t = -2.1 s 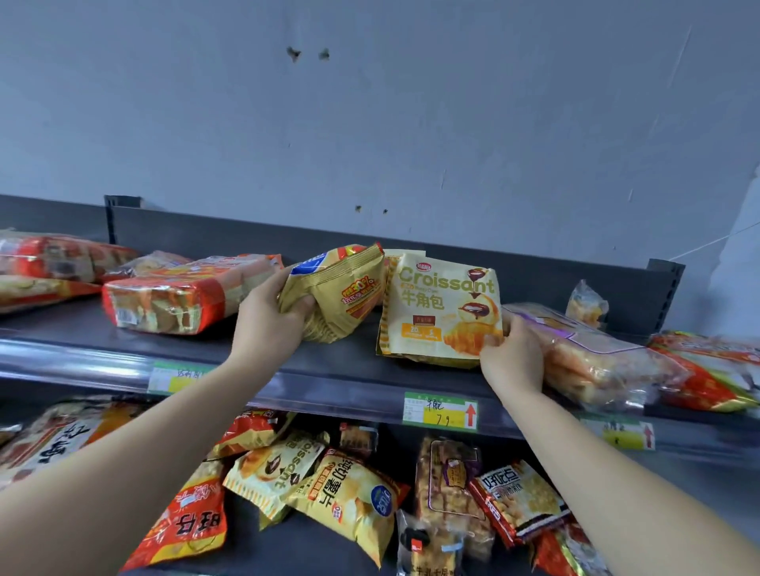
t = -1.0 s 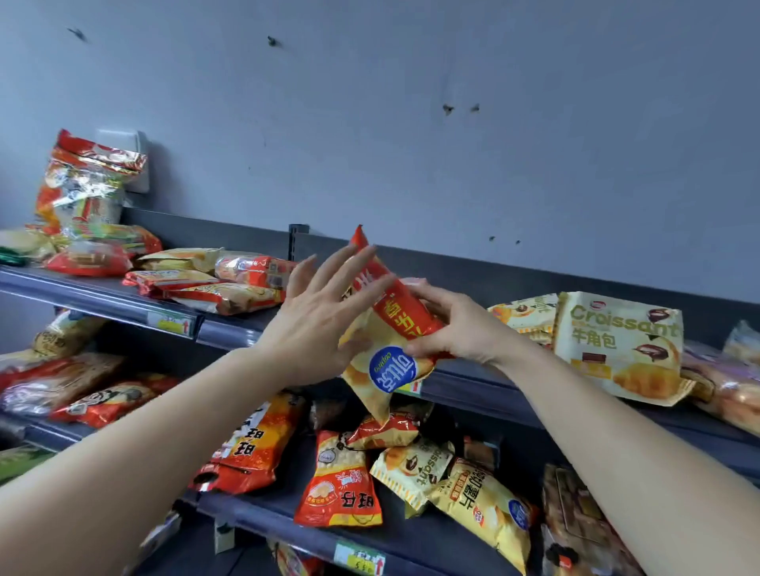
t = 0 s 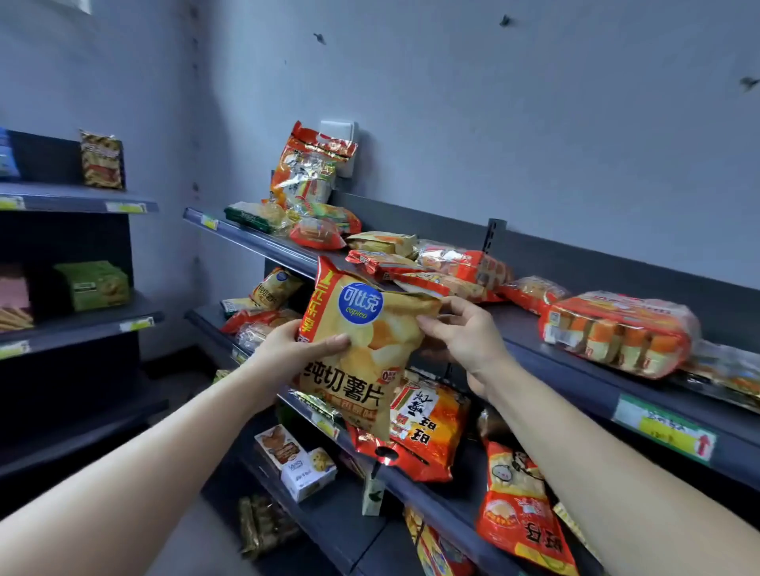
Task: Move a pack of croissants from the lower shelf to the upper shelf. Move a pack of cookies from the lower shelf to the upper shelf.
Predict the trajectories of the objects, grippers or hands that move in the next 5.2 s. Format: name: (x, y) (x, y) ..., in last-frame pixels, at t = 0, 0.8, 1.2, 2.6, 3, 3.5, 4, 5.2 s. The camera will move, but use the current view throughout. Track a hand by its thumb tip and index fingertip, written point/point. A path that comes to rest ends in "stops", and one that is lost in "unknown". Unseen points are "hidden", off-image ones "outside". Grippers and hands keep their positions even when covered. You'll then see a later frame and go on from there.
yellow potato chip bag: (360, 344) (263, 333) (278, 295) (291, 293) stops
clear sachima pack with orange label: (264, 333) (259, 327) (257, 324) (253, 327) (256, 324) (255, 320) (251, 313) (429, 229)
left hand: (360, 340)/(337, 333) (253, 325)/(238, 321) (246, 314)/(238, 316) (229, 309)/(222, 303) (222, 310)/(216, 306) (217, 305)/(212, 301) (226, 290)/(221, 291) (345, 250)/(352, 253)
right hand: (416, 319)/(421, 310) (292, 313)/(292, 310) (300, 285)/(305, 288) (308, 295)/(299, 299) (301, 293)/(301, 301) (282, 293)/(283, 305) (269, 293)/(283, 287) (475, 221)/(485, 225)

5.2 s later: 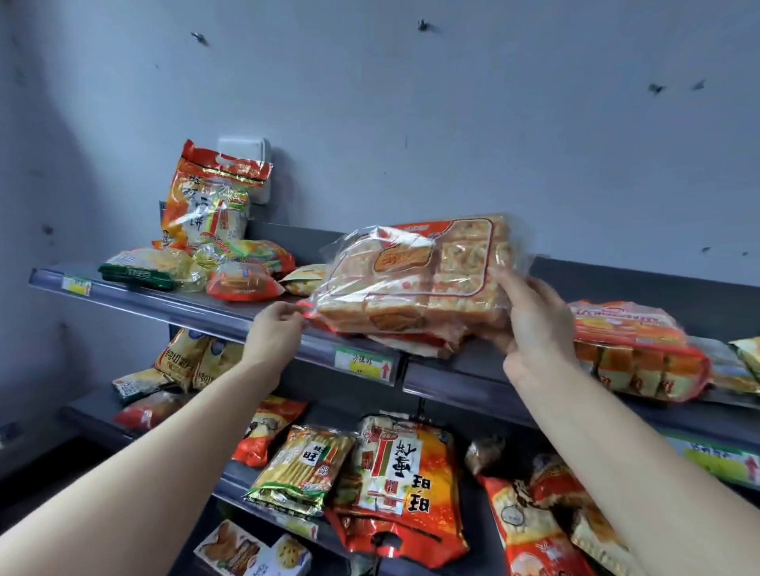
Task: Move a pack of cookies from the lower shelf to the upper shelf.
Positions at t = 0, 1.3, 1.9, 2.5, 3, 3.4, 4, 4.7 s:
clear sachima pack with orange label: (416, 276) (450, 306) (418, 305) (392, 306) (392, 306) (392, 306) hidden hidden
red mini bun snack bag with bee cartoon: (410, 342) (322, 287) (290, 239) (395, 235) (547, 243) (711, 285) outside outside
left hand: (300, 311)/(308, 313) (275, 265)/(268, 267) (231, 214)/(229, 219) (343, 207)/(333, 216) (460, 247)/(460, 245) (650, 272)/(652, 282) outside outside
right hand: (487, 265)/(498, 268) (516, 289)/(524, 295) (466, 300)/(476, 309) (434, 209)/(408, 249) (516, 290)/(553, 241) (735, 356)/outside outside outside

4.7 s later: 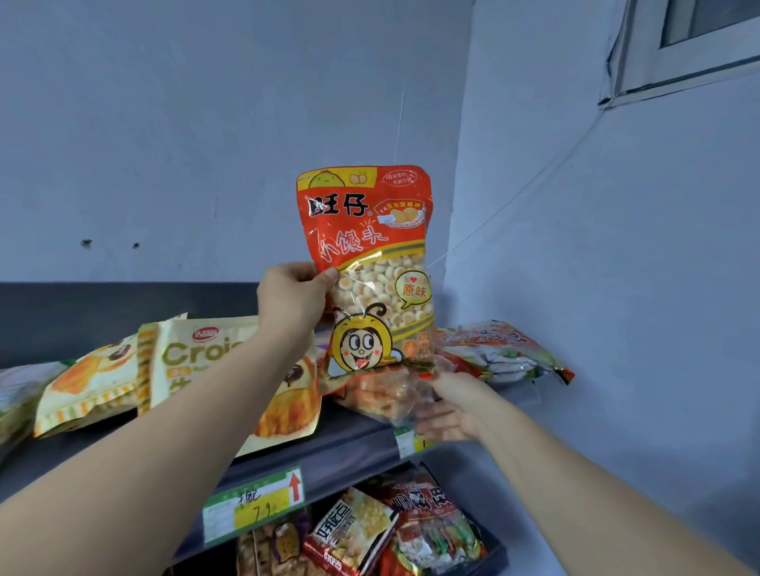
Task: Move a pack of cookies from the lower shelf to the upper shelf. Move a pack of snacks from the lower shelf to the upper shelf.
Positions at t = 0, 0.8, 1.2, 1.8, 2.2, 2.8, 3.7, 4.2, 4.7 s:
red mini bun snack bag with bee cartoon: (370, 276) (379, 286) (383, 298) (390, 318) (386, 331) (402, 360) (402, 360) (402, 360) hidden
clear sachima pack with purple label: (386, 390) (445, 287) (458, 264) (481, 246) (491, 207) (417, 232) (359, 313) outside hidden
left hand: (332, 262)/(332, 269) (321, 268)/(319, 276) (333, 289)/(336, 297) (340, 320)/(347, 328) (340, 330)/(343, 334) (299, 269)/(308, 261) (271, 243)/(227, 243) outside unknown
right hand: (408, 370)/(413, 398) (491, 247)/(490, 259) (518, 246)/(519, 253) (543, 237)/(547, 242) (565, 200)/(570, 206) (488, 174)/(498, 184) (354, 210)/(355, 202) (68, 287)/(94, 315) unknown

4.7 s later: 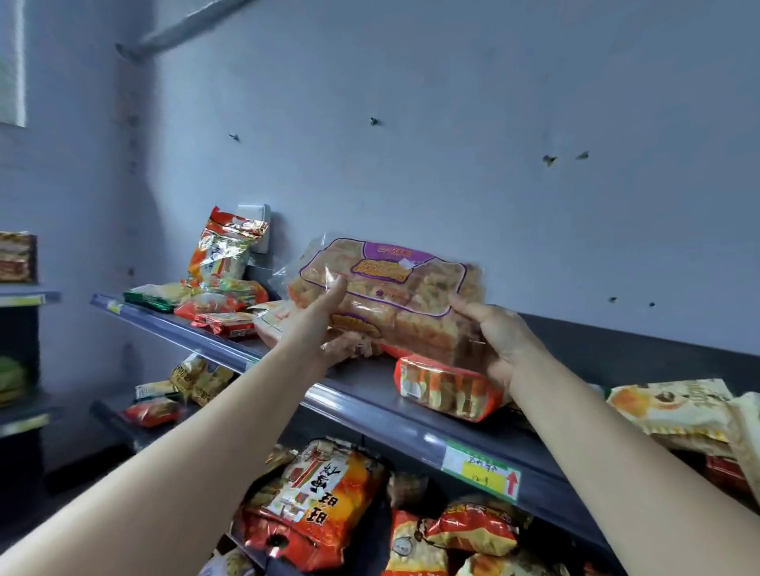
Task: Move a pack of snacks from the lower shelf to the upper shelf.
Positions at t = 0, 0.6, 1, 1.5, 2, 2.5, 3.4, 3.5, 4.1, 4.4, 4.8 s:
clear sachima pack with purple label: (386, 297) (322, 293) (316, 303) (318, 308) (330, 316) (331, 319) (317, 313) stops
red pie bag with gold tied top: hidden hidden (379, 329) (383, 335) (366, 260) (365, 251) (388, 256) (401, 257) (512, 292) (500, 321) (472, 346)
left hand: (350, 278)/(349, 297) (307, 287)/(296, 293) (292, 295)/(284, 300) (289, 295)/(282, 301) (310, 292)/(288, 293) (309, 295)/(285, 275) (362, 270)/(363, 265) (374, 271)/(378, 268) (457, 361)/(440, 374) (453, 351)/(433, 347) (437, 324)/(453, 341)
right hand: (440, 299)/(442, 307) (371, 269)/(366, 294) (381, 308)/(376, 312) (377, 321)/(381, 327) (398, 256)/(397, 257) (400, 251)/(401, 260) (410, 272)/(433, 262) (423, 277)/(442, 266) (537, 309)/(558, 305) (524, 333)/(540, 332) (494, 330)/(516, 357)

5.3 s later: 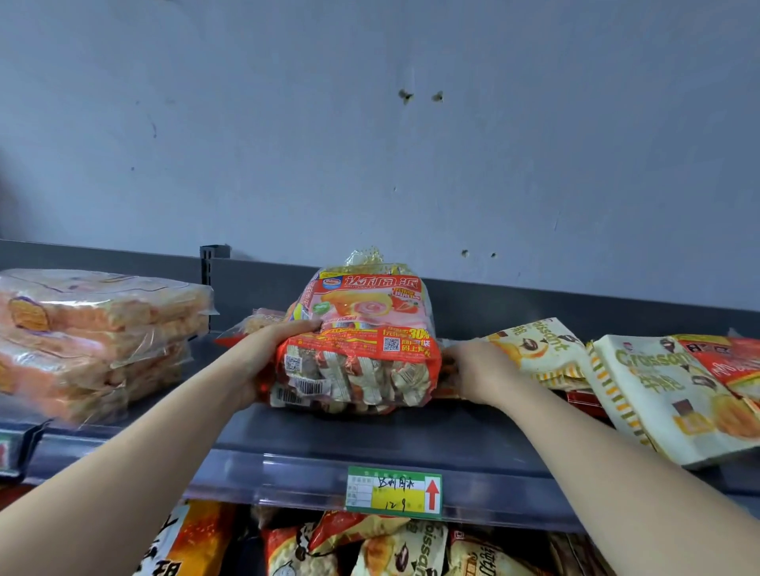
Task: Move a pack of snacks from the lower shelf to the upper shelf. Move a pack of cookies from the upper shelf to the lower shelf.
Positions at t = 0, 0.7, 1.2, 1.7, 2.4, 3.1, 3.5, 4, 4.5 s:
red pie bag with gold tied top: (360, 338) (412, 331) stops
green-edged rice cracker stick pack: (446, 378) (464, 201) (331, 309) (29, 413) outside outside outside outside outside
large orange snow rice cracker bag: (188, 540) (188, 540) (188, 540) (188, 540) (188, 540) (188, 540) outside (158, 570) (149, 556)
left hand: (325, 326)/(326, 343) (344, 278)/(378, 316) (253, 309)/(249, 311) outside outside outside outside outside outside
right hand: (447, 382)/(439, 372) (518, 196)/(505, 199) (387, 239)/(380, 249) (58, 390)/(129, 340) outside (11, 551)/(41, 533) (157, 561)/(210, 542) unknown

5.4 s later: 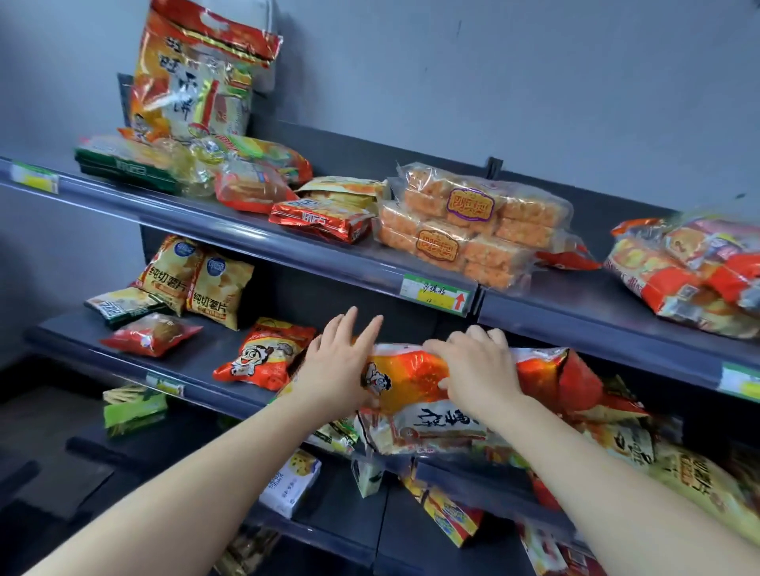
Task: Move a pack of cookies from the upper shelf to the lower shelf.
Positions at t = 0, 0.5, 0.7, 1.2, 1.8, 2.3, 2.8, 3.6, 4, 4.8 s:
large orange snow rice cracker bag: (457, 398) (411, 433) (371, 401) (155, 189) outside outside (140, 24) (128, 70) (136, 97) (91, 99)
red and clear snack bag with bee cartoon: hidden hidden hidden hidden hidden (111, 110) (98, 125) (6, 76) (14, 38) (57, 51)
left hand: (379, 396)/(378, 311) (363, 445)/(344, 383) (291, 476)/(268, 390) outside/(51, 294) outside (113, 160)/(108, 129) (94, 133)/(90, 154) outside outside outside
right hand: (441, 365)/(419, 332) (446, 334)/(442, 288) (447, 295)/(481, 248) (262, 220)/(300, 207) (157, 64)/(164, 45) (210, 45)/(224, 37) (204, 70)/(207, 61) (186, 100)/(195, 92) (175, 130)/(203, 136) (83, 43)/(96, 59)

